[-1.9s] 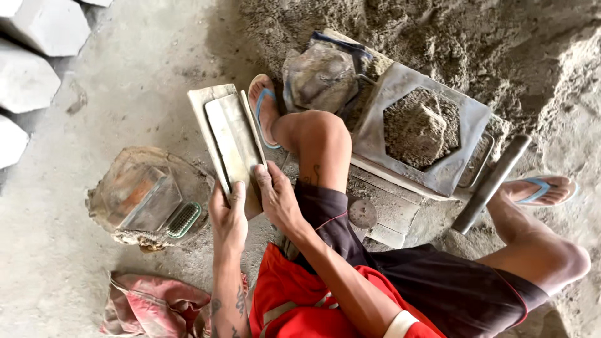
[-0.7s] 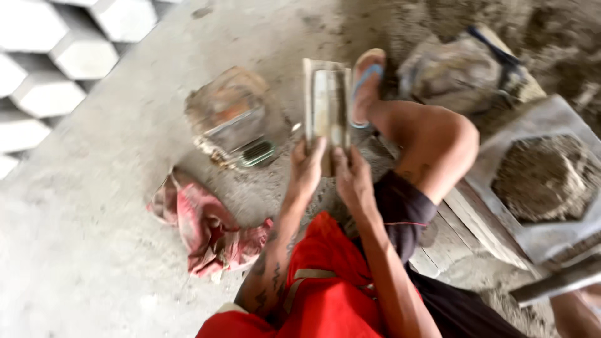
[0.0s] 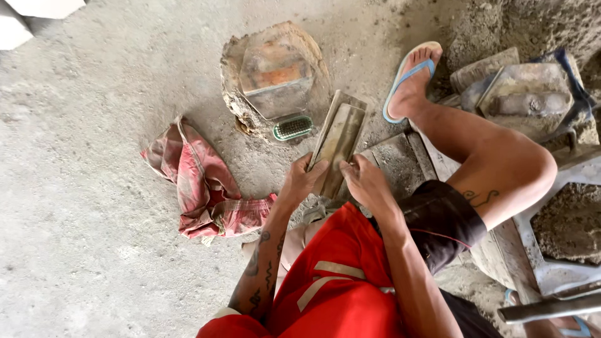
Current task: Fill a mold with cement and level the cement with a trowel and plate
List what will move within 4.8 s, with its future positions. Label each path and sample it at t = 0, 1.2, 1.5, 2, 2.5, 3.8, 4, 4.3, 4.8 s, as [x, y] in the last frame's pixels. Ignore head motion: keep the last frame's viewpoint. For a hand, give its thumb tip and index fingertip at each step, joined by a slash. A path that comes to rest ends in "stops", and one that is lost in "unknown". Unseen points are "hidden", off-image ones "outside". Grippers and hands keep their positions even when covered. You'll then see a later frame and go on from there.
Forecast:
hexagonal press lid with wooden handle: [275, 75] [277, 78] [302, 73] outside [599, 234] [569, 227] [574, 232] [580, 232] [574, 225]
thick metal rod: [552, 308] [552, 308] [552, 308] [552, 308] [552, 308] [552, 308] [558, 300] [566, 321] outside
left hand: [331, 159]/[330, 160] [271, 89]/[263, 77] [285, 89]/[291, 69] outside outside outside outside outside [595, 262]/outside
right hand: [345, 164]/[351, 164] [330, 130]/[331, 125] [363, 114]/[374, 91] outside outside outside [534, 315]/[551, 330] [555, 333]/[545, 336] outside

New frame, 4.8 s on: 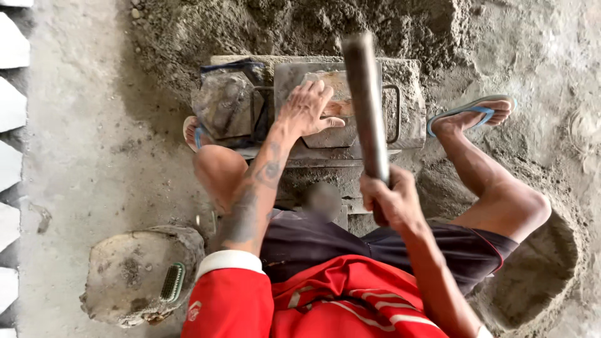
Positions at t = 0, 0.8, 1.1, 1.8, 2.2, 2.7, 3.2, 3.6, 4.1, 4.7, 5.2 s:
hexagonal press lid with wooden handle: [330, 109] [323, 110] [323, 110] [323, 110] [323, 110] [323, 110] [323, 110] [323, 110] [324, 113] [326, 97] [326, 100]
thick metal rod: [370, 127] [354, 86] [330, 104] [361, 137] [354, 132] [339, 132] [383, 142] [384, 134] [384, 137] [387, 118] [386, 123]
metal hexagon mold with side handles: [327, 111] [327, 111] [327, 111] [327, 111] [327, 111] [327, 111] [327, 111] [327, 111] [323, 113] [326, 96] [325, 101]
left hand: [342, 125]/[324, 97] [309, 132]/[303, 89] [306, 127]/[302, 88] [308, 127]/[302, 87] [310, 127]/[304, 85] [309, 127]/[303, 85] [348, 129]/[332, 81] [353, 121]/[332, 84] [250, 97]/[245, 105] [251, 89]/[249, 94] [252, 83]/[245, 84]
right hand: [363, 177]/[366, 192] [361, 103]/[349, 145] [334, 128]/[325, 161] [366, 143]/[358, 173] [362, 124]/[350, 154] [345, 141]/[342, 169] [392, 146]/[379, 176] [389, 139]/[378, 162] [396, 116]/[391, 127] [400, 95]/[400, 113] [402, 100]/[398, 114]

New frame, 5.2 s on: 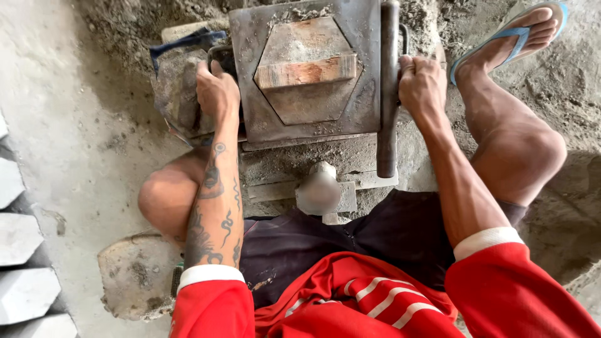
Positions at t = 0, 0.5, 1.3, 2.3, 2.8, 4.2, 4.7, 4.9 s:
hexagonal press lid with wooden handle: [306, 72] [303, 72] [308, 61] [138, 279] [119, 275] [126, 268] [130, 273] [130, 273]
thick metal rod: [388, 89] [396, 72] stops
left hand: [211, 62]/[206, 63] [245, 56]/[222, 49] [304, 78]/[309, 55] [151, 278]/[129, 281] [125, 273]/[104, 277] [137, 261]/[123, 260] [111, 277]/[97, 268] [135, 288]/[111, 249]
right hand: [406, 58]/[401, 77] [397, 56]/[401, 46] [359, 67]/[351, 36] [138, 290]/[126, 268] [117, 286]/[103, 268] [89, 315]/[99, 279] [91, 274]/[107, 257] [95, 239]/[108, 232]

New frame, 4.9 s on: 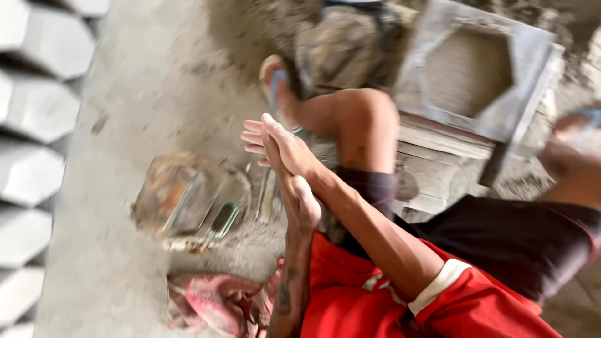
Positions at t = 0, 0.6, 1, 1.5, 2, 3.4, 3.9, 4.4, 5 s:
thin steel trowel blade: [531, 307] [531, 307] [531, 307] [551, 315] [461, 280] outside outside outside [593, 100]
left hand: [297, 170]/[275, 131] outside [557, 296]/[535, 264] [509, 293]/[500, 272] [505, 290]/[496, 272] outside [501, 37]/[472, 7] [507, 69]/[485, 28] [488, 74]/[521, 41]
right hand: [266, 116]/[247, 123] outside [537, 306]/[531, 315] [535, 315]/[525, 313] [451, 281]/[446, 276] [576, 291]/[583, 289] outside [586, 117]/[596, 116] [574, 128]/[577, 125]

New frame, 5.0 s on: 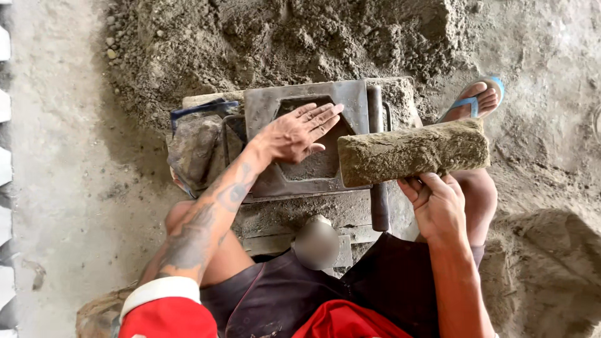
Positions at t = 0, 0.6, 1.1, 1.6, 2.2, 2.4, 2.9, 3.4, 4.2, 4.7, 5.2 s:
thin steel trowel blade: [413, 152] [408, 154] [378, 126] [378, 106] [340, 106] stops
left hand: [330, 146]/[342, 109] [293, 120]/[283, 90] [286, 136]/[275, 109] [292, 137]/[280, 110] [297, 135]/[287, 114] [301, 133]/[289, 122] [304, 132]/[299, 125] [301, 130]/[295, 132] [294, 126]/[293, 132] [299, 132]/[295, 125] [286, 125]/[289, 122]
right hand: [422, 170]/[424, 166] [418, 173]/[421, 176] [372, 151]/[372, 136] [374, 123]/[378, 124] [342, 129]/[348, 133] [343, 129]/[347, 130] [342, 127]/[348, 128] stops

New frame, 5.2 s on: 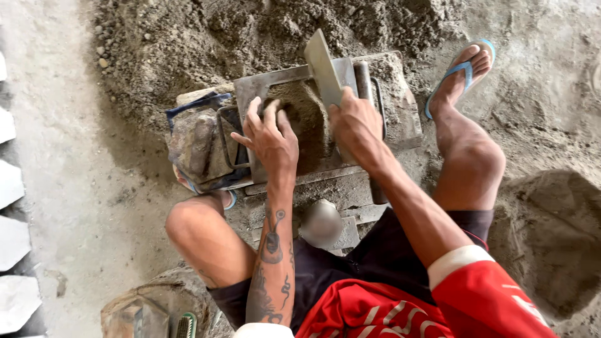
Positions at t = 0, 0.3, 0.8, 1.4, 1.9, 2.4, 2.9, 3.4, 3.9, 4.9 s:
thin steel trowel blade: [329, 86] [274, 136] [320, 122] [333, 78] [324, 119] [324, 156] [336, 127] [329, 130] [315, 115] [415, 132]
left hand: [278, 114]/[280, 111] [243, 113]/[249, 109] [268, 123]/[256, 108] [271, 127]/[257, 105] [265, 128]/[253, 104] [266, 128]/[256, 103] [277, 126]/[263, 102] [280, 123]/[265, 100] [277, 124]/[264, 101] [453, 130]/[419, 86]
right hand: [331, 110]/[340, 107] [280, 156]/[296, 151] [314, 133]/[333, 135] [339, 94]/[344, 105] [345, 124]/[344, 122] [344, 147]/[339, 160] [334, 134]/[346, 145] [337, 130]/[344, 142] [320, 115]/[329, 133] [439, 150]/[429, 157]

